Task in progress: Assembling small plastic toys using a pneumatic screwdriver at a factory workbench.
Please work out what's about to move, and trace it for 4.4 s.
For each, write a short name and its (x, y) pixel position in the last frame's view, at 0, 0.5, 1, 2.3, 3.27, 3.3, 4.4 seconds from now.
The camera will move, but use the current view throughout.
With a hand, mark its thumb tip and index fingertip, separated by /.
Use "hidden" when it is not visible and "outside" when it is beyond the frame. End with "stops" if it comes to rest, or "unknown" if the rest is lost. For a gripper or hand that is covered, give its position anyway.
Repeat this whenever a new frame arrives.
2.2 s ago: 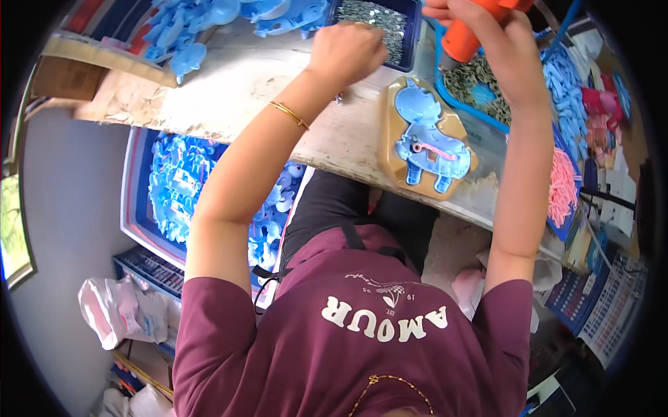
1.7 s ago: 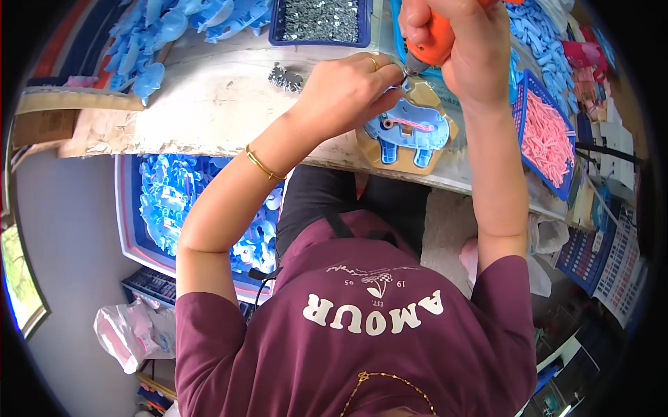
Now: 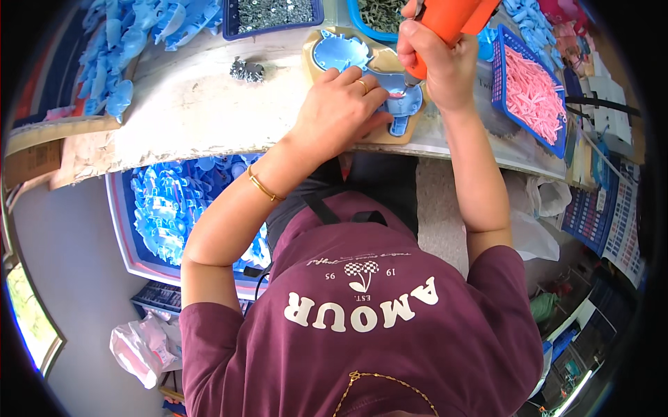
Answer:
orange electric screwdriver: (449, 21) hidden hidden outside stops
blue toy half-shell with pink lever: (376, 85) (376, 85) (376, 85) (151, 218) hidden hidden hidden
left hand: (384, 118)/(380, 97) (355, 129)/(360, 105) (362, 128)/(372, 99) (166, 225)/(160, 223) (161, 222)/(140, 223) (160, 223)/(140, 229) (193, 204)/(185, 212)

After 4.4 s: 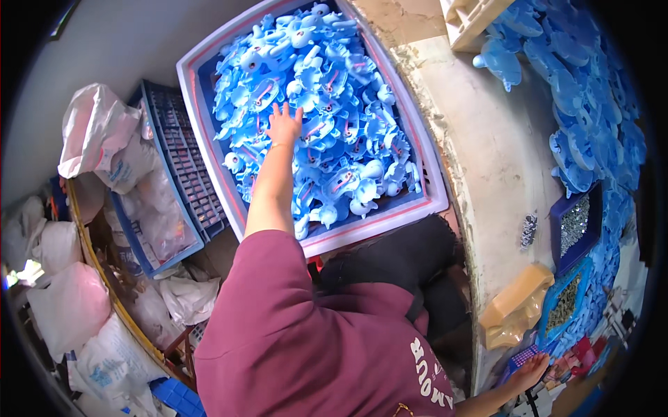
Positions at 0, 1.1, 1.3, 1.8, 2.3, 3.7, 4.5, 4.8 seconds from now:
left hand: (302, 113)/(284, 103) (283, 138)/(265, 122) (317, 144)/(309, 120) (315, 47)/(319, 27) (297, 45)/(306, 32) (243, 30)/(241, 23) (336, 248)/(335, 230) (323, 234)/(325, 225)
right hand: (545, 360)/(547, 353) (541, 362)/(542, 355) (542, 360)/(542, 351) (446, 277)/(471, 239) (464, 271)/(468, 240) unknown

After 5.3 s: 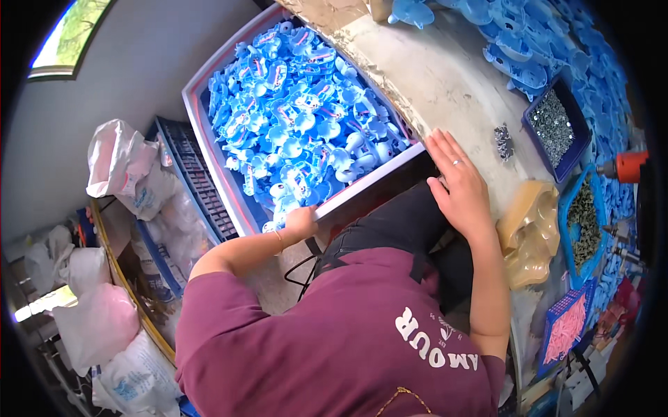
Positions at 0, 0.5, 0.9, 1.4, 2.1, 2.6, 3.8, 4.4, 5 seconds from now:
large plastic bin of blue toy halves: (297, 120) (299, 124) (292, 121) (322, 137) stops
left hand: (317, 225)/(317, 214) (323, 221)/(321, 215) (311, 202)/(311, 199) (318, 200)/(315, 195) (434, 149)/(425, 158) (451, 156)/(437, 162) (454, 164)/(444, 168) (458, 161)/(448, 166) (505, 229)/(507, 230)
right hand: (437, 179)/(429, 137) (430, 180)/(425, 137) (403, 177)/(403, 149) (590, 279)/(591, 269) (627, 147)/(633, 145) (612, 212)/(617, 204) (618, 279)/(622, 285) (597, 249)/(608, 243) (605, 277)/(613, 267)

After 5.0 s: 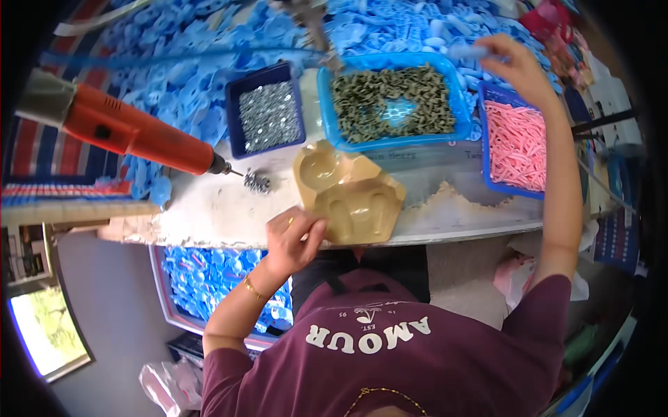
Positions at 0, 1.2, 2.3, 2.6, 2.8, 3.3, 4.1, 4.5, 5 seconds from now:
blue toy body half-shell: hidden hidden (278, 201) (347, 175) (350, 185) (359, 182) stops
small blue toy leg: (467, 51) (386, 210) (381, 220) stops
small olive-grey plastic clip: hidden hidden hidden hidden hidden hidden hidden (436, 84) (403, 125)
left hand: (322, 220)/(321, 221) (258, 179)/(251, 169) (221, 228)/(230, 210) (312, 209)/(285, 165) (349, 223)/(334, 176) (377, 219)/(366, 169) unknown
right hand: (488, 65)/(480, 49) (394, 207)/(386, 187) (319, 216)/(302, 178) (374, 206)/(360, 192) (385, 216)/(369, 191) (392, 207)/(383, 170) (449, 77)/(452, 74) (436, 91)/(434, 84) (430, 175)/(427, 165)

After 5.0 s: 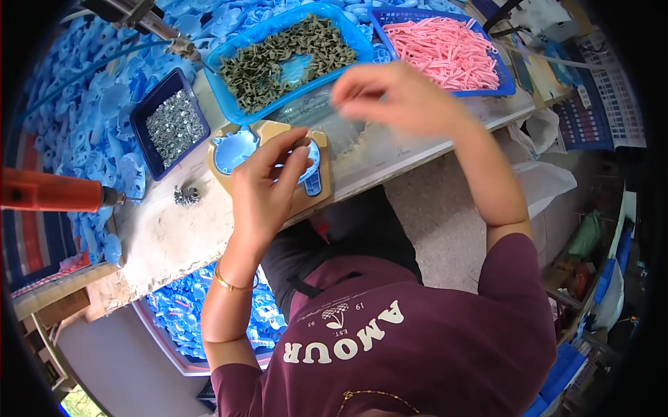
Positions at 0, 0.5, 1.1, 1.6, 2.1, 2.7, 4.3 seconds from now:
pink plastic lever: hidden hidden (299, 152) (294, 155) (284, 161) (281, 167) (262, 180)
small olive-grey plastic clip: (301, 78) (272, 151) (275, 161) (272, 166) (254, 170) (254, 177) (253, 182)
left hand: (302, 152)/(301, 131) (273, 153)/(275, 142) (275, 141)/(279, 143) (269, 150)/(270, 150) (256, 154)/(261, 148) (241, 180)/(236, 171) (218, 179)/(214, 168)
right hand: (346, 110)/(339, 103) (440, 40)/(446, 43) (323, 136)/(310, 131) (312, 138)/(304, 133) (288, 163)/(276, 156) (283, 166)/(277, 160) unknown

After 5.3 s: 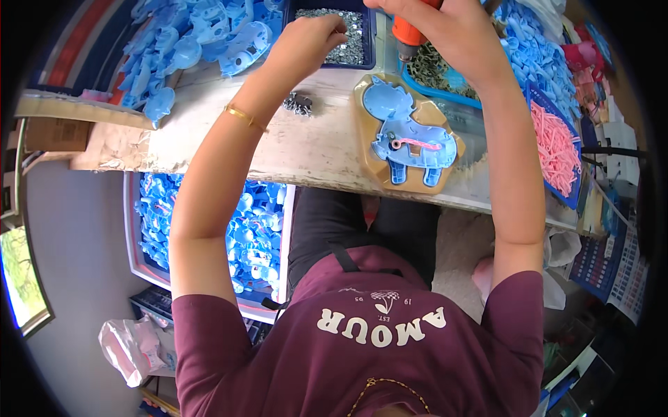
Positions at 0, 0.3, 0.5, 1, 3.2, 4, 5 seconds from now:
orange electric screwdriver: (412, 21) (438, 68) (448, 87) (492, 88) hidden outside outside
black and steel pneumatic tool with blue hose: hidden hidden hidden hidden (473, 62) (471, 21) (471, 21)
small blue toy leg: (398, 172) (398, 172) (398, 172) (398, 172) (398, 172) (374, 182) hidden
left hand: (344, 42)/(336, 39) (402, 119)/(397, 109) (417, 140)/(406, 128) (433, 155)/(426, 136) (390, 172)/(400, 152) (353, 167)/(358, 154) (449, 148)/(481, 114)
right hand: outside (419, 27)/outside (439, 54)/(425, 7) (458, 74)/(455, 43) unknown

